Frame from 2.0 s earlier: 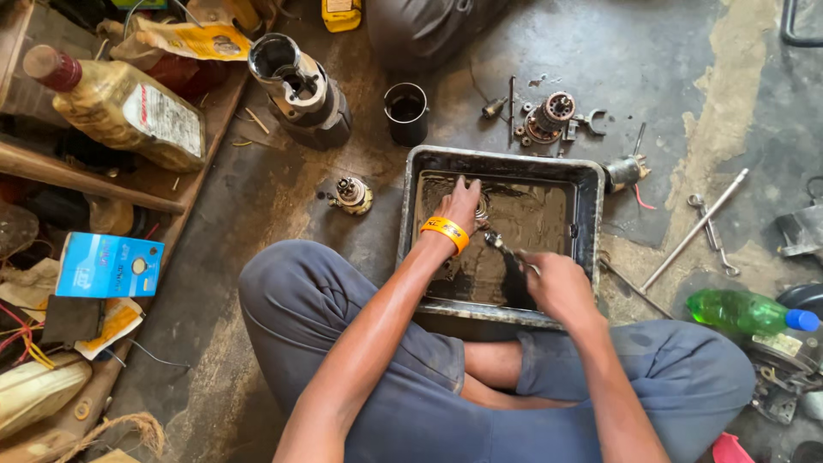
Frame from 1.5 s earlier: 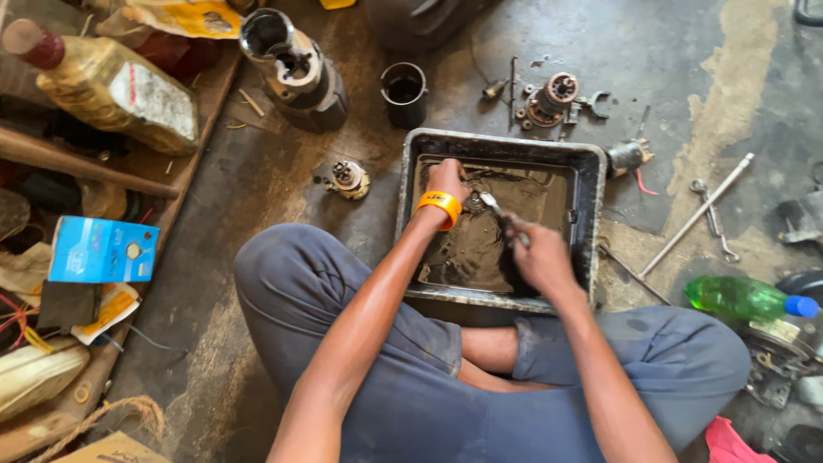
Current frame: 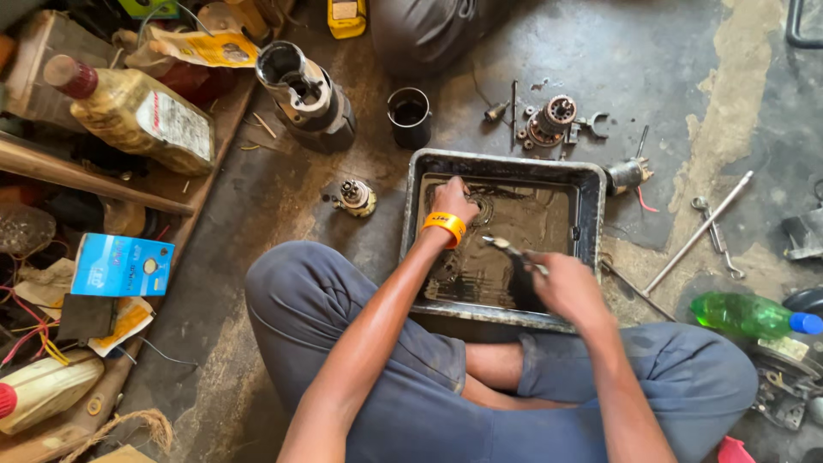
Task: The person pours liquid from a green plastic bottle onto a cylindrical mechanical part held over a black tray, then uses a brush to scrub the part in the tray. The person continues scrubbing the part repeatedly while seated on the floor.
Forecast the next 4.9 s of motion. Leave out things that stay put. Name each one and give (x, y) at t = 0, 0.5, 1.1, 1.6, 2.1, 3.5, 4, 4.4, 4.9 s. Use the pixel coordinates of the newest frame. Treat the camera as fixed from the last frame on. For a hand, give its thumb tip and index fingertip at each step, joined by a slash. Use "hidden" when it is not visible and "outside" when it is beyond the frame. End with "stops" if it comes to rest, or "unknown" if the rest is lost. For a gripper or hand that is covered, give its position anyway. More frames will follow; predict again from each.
small cleaning brush: (516, 253) (510, 240) (500, 235) (508, 243) (510, 238) (507, 244) (517, 266) (498, 250) (504, 235)
small cylindrical metal part: (477, 210) (476, 217) (476, 216) (478, 220) (477, 217) (476, 222) (479, 222) (473, 226) (477, 220)
right hand: (532, 272)/(525, 258) (528, 259)/(522, 252) (513, 253)/(508, 250) (518, 255)/(513, 252) (523, 250)/(518, 241) (516, 252)/(511, 248) (530, 276)/(528, 265) (512, 258)/(510, 253) (512, 260)/(506, 258)

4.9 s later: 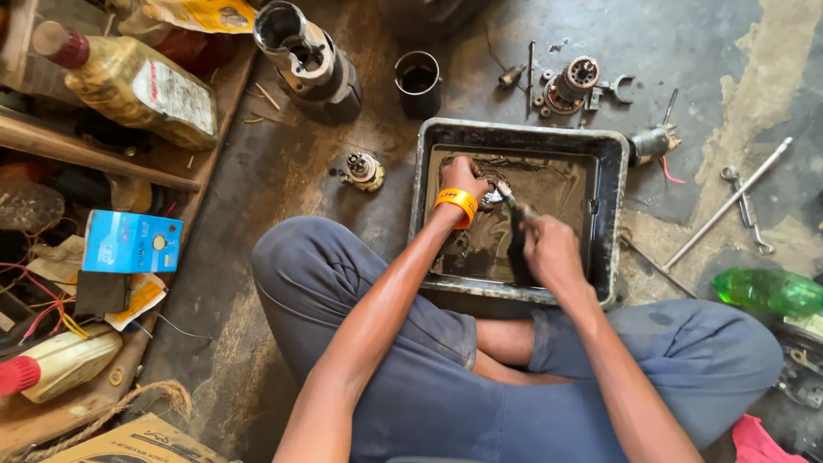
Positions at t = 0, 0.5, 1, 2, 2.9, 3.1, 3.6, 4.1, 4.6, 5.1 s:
small cleaning brush: (517, 208) (521, 211) (519, 208) (508, 225) (530, 224) (519, 210) (522, 216) (521, 220) (526, 205) (523, 204)
right hand: (525, 235)/(520, 232) (529, 230)/(523, 218) (524, 234)/(522, 236) (526, 239)/(522, 235) (544, 242)/(534, 227) (531, 231)/(521, 222) (536, 234)/(526, 217) (539, 232)/(532, 230) (541, 224)/(534, 219) (532, 222)/(522, 200)

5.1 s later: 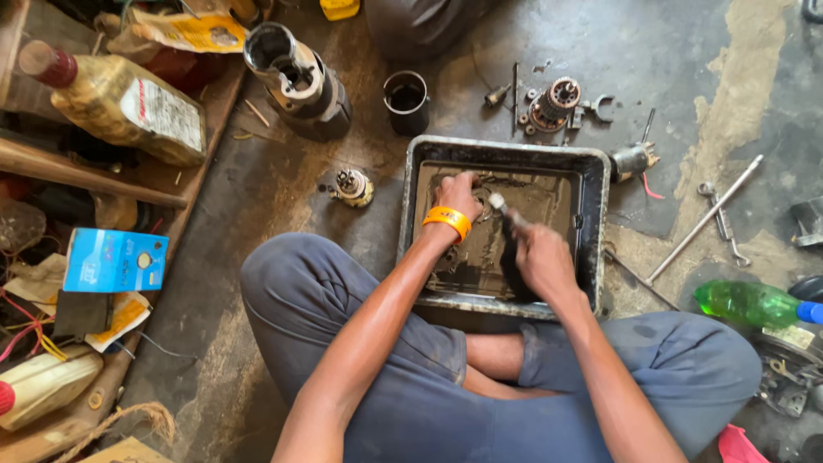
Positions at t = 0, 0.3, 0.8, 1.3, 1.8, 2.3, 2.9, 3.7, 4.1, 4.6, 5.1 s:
small cleaning brush: (513, 216) (506, 234) (514, 250) (505, 227) (508, 221) (495, 235) (498, 242) (519, 236) (536, 251) (538, 236) (515, 233)
small cylindrical metal part: (481, 206) (481, 214) (482, 202) (479, 211) (481, 207) (478, 211) (478, 214) (479, 207) (496, 205) (500, 204) (496, 212)
left hand: (474, 202)/(476, 176) (477, 206)/(476, 179) (476, 197)/(464, 186) (468, 191)/(461, 176) (469, 193)/(460, 181) (470, 198)/(465, 189) (471, 198)/(467, 188) (478, 193)/(480, 181) (499, 212)/(494, 174) (491, 216)/(497, 179) (498, 224)/(494, 198)
right hand: (522, 234)/(512, 213) (518, 243)/(509, 232) (533, 263)/(525, 253) (510, 240)/(502, 232) (515, 244)/(507, 232) (515, 247)/(507, 241) (517, 257)/(508, 248) (533, 255)/(526, 239) (550, 273)/(546, 253) (545, 258)/(538, 237) (542, 252)/(532, 239)

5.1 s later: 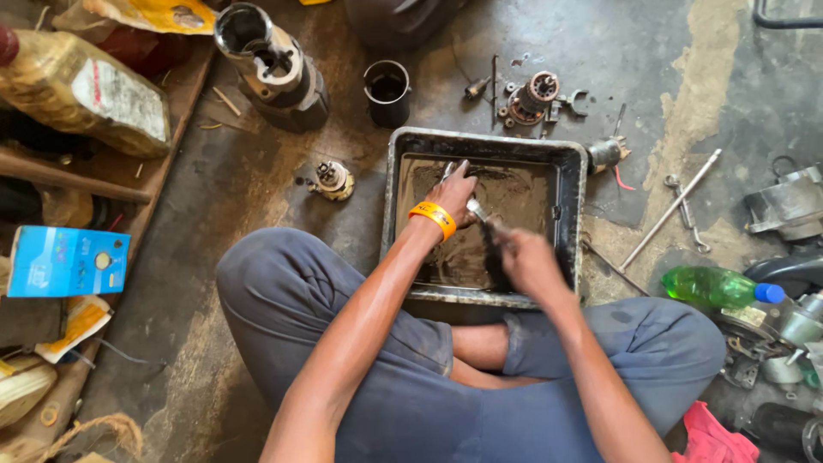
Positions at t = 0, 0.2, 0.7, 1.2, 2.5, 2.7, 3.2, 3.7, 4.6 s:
small cleaning brush: (490, 224) (490, 226) (507, 224) (502, 224) (515, 233) (502, 219) (496, 223) stops
left hand: (472, 216)/(468, 190) (471, 212)/(468, 190) (478, 222)/(465, 196) (462, 216)/(468, 194) (463, 210)/(468, 165) (465, 210)/(470, 177) (474, 209)/(475, 168) (468, 202)/(474, 180) (463, 202)/(475, 183)

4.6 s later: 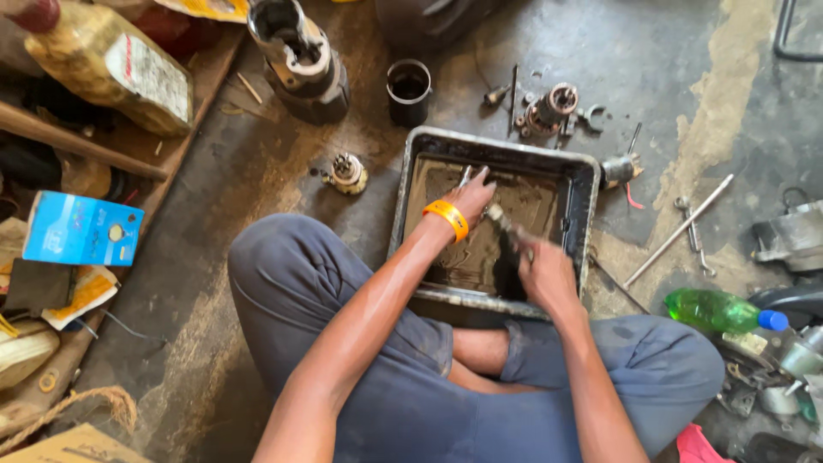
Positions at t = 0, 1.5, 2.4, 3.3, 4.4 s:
small cleaning brush: (511, 230) (512, 225) (505, 227) (505, 227) (506, 212)

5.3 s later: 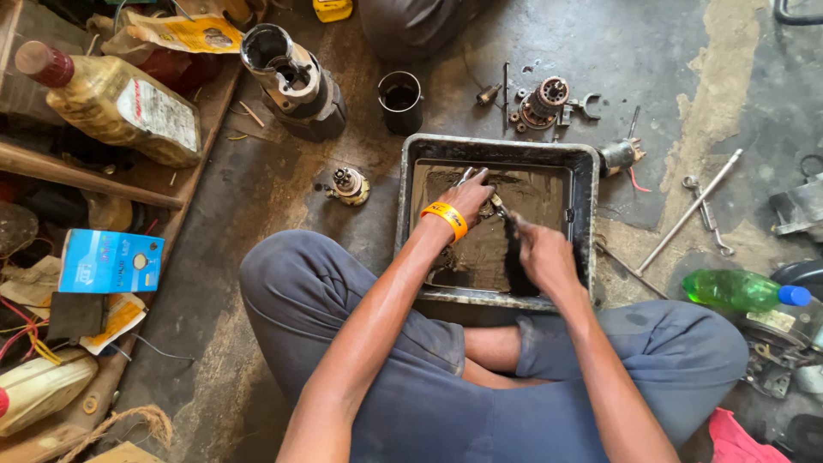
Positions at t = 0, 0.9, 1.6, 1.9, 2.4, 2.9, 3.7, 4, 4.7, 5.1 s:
small cleaning brush: (511, 217) (512, 220) (498, 234) (514, 216) (511, 222) (509, 239) (507, 216) (499, 223) (508, 220) (498, 228)
left hand: (470, 208)/(482, 197) (471, 198)/(491, 178) (472, 199)/(490, 183) (467, 199)/(487, 185) (468, 206)/(491, 184) (473, 206)/(495, 178) (480, 196)/(487, 186) (479, 189)/(487, 180) (478, 192)/(487, 184) (472, 200)/(486, 189)

